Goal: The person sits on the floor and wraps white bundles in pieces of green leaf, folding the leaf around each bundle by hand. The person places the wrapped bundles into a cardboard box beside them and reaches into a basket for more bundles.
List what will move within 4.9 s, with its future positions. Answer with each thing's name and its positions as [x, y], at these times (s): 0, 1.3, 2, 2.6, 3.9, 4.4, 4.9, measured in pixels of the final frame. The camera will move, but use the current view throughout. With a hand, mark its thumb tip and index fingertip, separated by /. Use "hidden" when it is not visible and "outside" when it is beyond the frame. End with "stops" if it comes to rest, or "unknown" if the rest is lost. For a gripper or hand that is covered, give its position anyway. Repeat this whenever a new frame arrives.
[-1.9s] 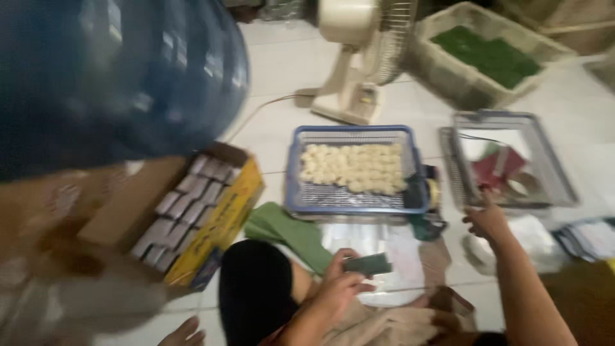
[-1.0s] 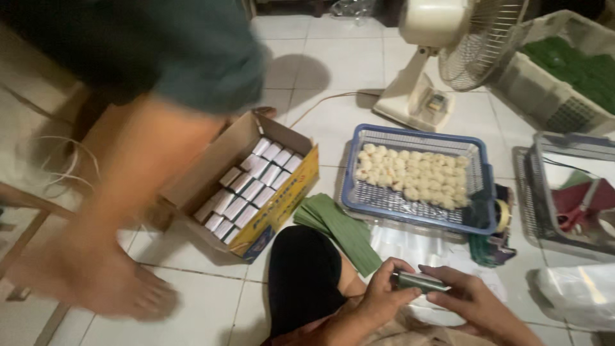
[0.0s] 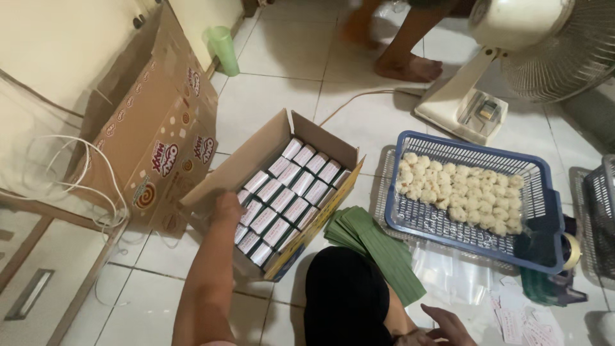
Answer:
translucent plastic sheet: hidden [478, 341] [465, 343] [463, 327] [475, 336] [442, 317] [411, 221]
left hand: [252, 210]/[240, 200] [457, 339]/[473, 312] [472, 341]/[461, 319] [445, 318]/[443, 305] [457, 303]/[458, 299] [428, 290]/[425, 283] [392, 202]/[393, 204]
right hand: [414, 328]/[417, 296] [593, 310]/[599, 288] outside [489, 343]/[481, 329] [533, 322]/[534, 321] [484, 323]/[491, 308] [438, 342]/[440, 304]

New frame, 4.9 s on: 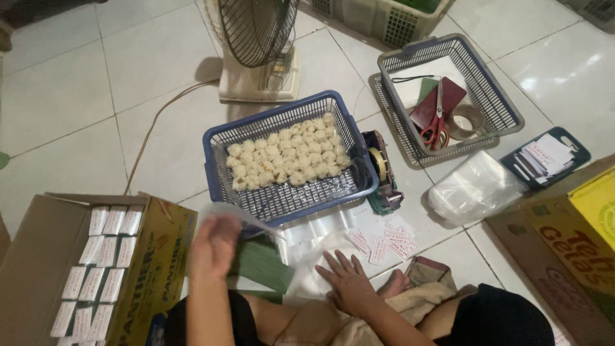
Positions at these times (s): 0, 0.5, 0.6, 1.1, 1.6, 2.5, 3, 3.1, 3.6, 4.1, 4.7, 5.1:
translucent plastic sheet: [240, 219] [288, 163] [291, 160] [289, 158] [300, 201] [311, 285] [305, 257] [310, 262] [323, 262] [321, 260] [323, 270] [349, 265]
white rice bundle: hidden hidden hidden [294, 174] [308, 204] [305, 240] [303, 264] [303, 269] [313, 264] [314, 260] [333, 271] [362, 264]
left hand: [214, 213]/[216, 214] [298, 175]/[301, 173] [301, 178]/[304, 175] [303, 176]/[305, 175] [302, 202]/[303, 191] [292, 263]/[309, 241] [298, 266]/[298, 245] [308, 273]/[304, 248] [329, 269]/[325, 248] [324, 255]/[312, 241] [243, 250]/[214, 236] [227, 243]/[219, 238]
right hand: [330, 296]/[316, 264] [328, 296]/[313, 263] [327, 293]/[312, 261] [320, 292]/[308, 257] [328, 258]/[327, 245] [320, 310]/[313, 285] [318, 286]/[314, 266] [318, 276]/[316, 262] [325, 288]/[330, 262] [332, 276]/[335, 252] [336, 278]/[331, 263] [360, 268]/[358, 256]

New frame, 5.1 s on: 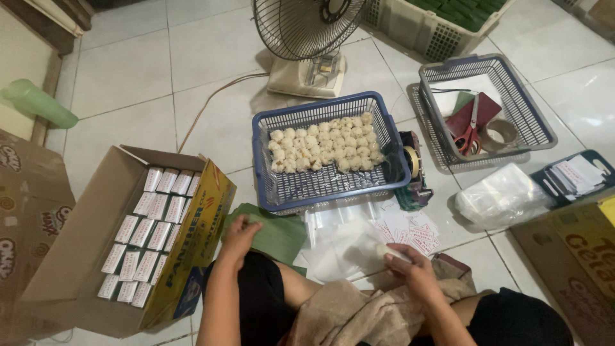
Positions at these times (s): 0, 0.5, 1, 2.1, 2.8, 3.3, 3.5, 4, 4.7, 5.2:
translucent plastic sheet: [375, 252] [338, 264] hidden hidden hidden hidden hidden hidden hidden hidden
white rice bundle: [387, 253] [343, 265] hidden hidden hidden hidden hidden hidden hidden hidden
green leaf wrapper: [269, 234] [321, 272] [371, 260] [378, 235] [405, 241] [371, 257] [371, 257] [373, 255] [329, 241] [323, 250]
clear plastic wrapper: hidden hidden hidden hidden [345, 221] [345, 221] [345, 221] [342, 224] [331, 222] [242, 261]
left hand: [264, 217]/[256, 212] [321, 235]/[338, 240] [366, 252]/[357, 234] [373, 239]/[355, 207] [370, 261]/[355, 232] [331, 222]/[324, 215] [331, 213]/[314, 209] [311, 210]/[308, 209] [314, 228]/[322, 221] [244, 238]/[240, 234]
right hand: [386, 256]/[384, 246] [355, 266]/[353, 250] [377, 269]/[371, 263] [386, 245]/[392, 229] [404, 241]/[411, 230] [369, 257]/[372, 244] [368, 257]/[372, 243] [369, 258]/[372, 238] [327, 246]/[323, 229] [325, 251]/[319, 216]

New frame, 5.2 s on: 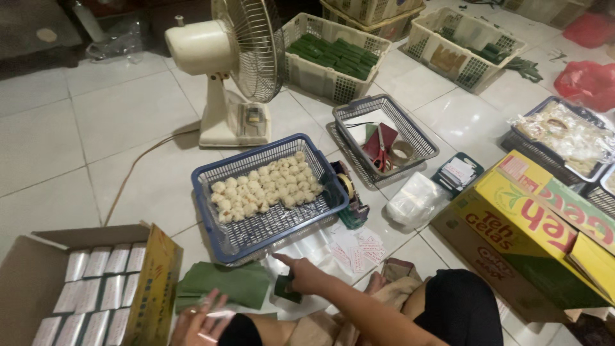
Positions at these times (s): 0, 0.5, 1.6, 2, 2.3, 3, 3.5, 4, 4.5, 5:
green leaf wrapper: [287, 287] [293, 272] [313, 297] [328, 293] [326, 293] [320, 297] [324, 295] [308, 298] [305, 292] [300, 289]
clear plastic wrapper: [209, 322] [283, 294] [329, 290] [344, 283] [344, 282] [340, 285] [342, 284] [320, 289] [313, 287] [307, 289]
white label with red print: hidden hidden hidden hidden hidden hidden [367, 248] [372, 247] [331, 278] [309, 293]
left hand: [203, 299]/[199, 296] [264, 278]/[273, 274] [316, 293]/[309, 279] [333, 285]/[326, 274] [332, 283]/[324, 273] [325, 287]/[316, 277] [329, 285]/[320, 276] [313, 287]/[303, 275] [310, 286]/[296, 265] [312, 285]/[297, 270]
right hand: [289, 289]/[276, 256] [303, 271]/[306, 257] [367, 249]/[368, 247] [371, 250]/[370, 245] [367, 254]/[369, 244] [370, 248]/[371, 243] [372, 247]/[372, 239] [375, 241]/[376, 238] [333, 272]/[332, 264] [320, 284]/[317, 277]

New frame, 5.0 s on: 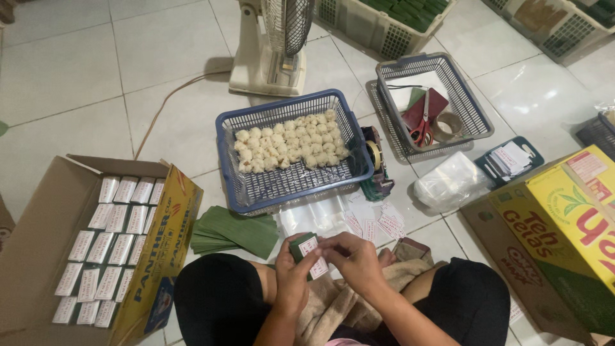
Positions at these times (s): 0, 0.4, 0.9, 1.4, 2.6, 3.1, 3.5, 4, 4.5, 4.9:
green leaf wrapper: [306, 252] [319, 249] [341, 261] [350, 244] hidden hidden hidden [89, 209] [139, 283] [147, 295]
clear plastic wrapper: [310, 255] [321, 249] [343, 260] [353, 242] hidden hidden hidden [89, 209] [139, 283] [147, 295]
white label with red print: [313, 258] [326, 244] hidden hidden hidden hidden hidden hidden hidden hidden
left hand: [317, 250]/[306, 233] [319, 251]/[312, 226] [332, 251]/[332, 247] [343, 247]/[340, 240] unknown
right hand: [326, 252]/[324, 244] [325, 271]/[328, 237] [351, 247]/[357, 220] [380, 177]/[380, 179] [372, 238]/[373, 217] unknown

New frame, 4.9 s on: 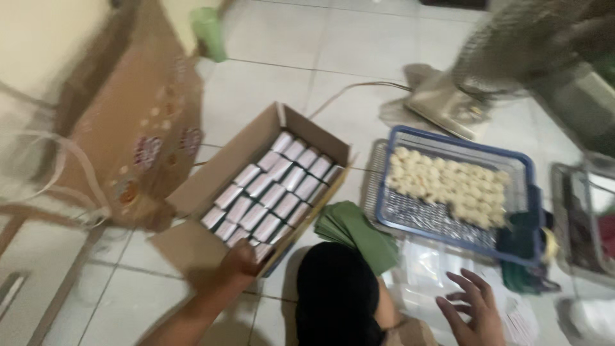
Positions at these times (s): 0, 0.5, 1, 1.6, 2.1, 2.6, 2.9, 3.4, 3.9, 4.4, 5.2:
translucent plastic sheet: hidden [419, 307] [419, 307] [419, 307] [427, 307] [421, 307] [414, 304] [417, 155] [435, 199] [447, 178] [436, 201]
left hand: [264, 260]/[252, 260] [268, 260]/[266, 249] [274, 247]/[273, 244] [298, 203]/[288, 193] [468, 333]/[468, 332] [460, 326]/[443, 320] [459, 322]/[449, 321] [464, 171]/[475, 156] [476, 190]/[471, 194] [484, 204]/[505, 196] [469, 220]/[475, 218]
right hand: [438, 300]/[448, 275] [452, 325]/[460, 300] [478, 343]/[482, 325] [510, 339]/[508, 333] [510, 340]/[508, 334] [510, 335]/[505, 326] [480, 339]/[477, 319] [466, 335]/[464, 318] [456, 336]/[455, 318] stops

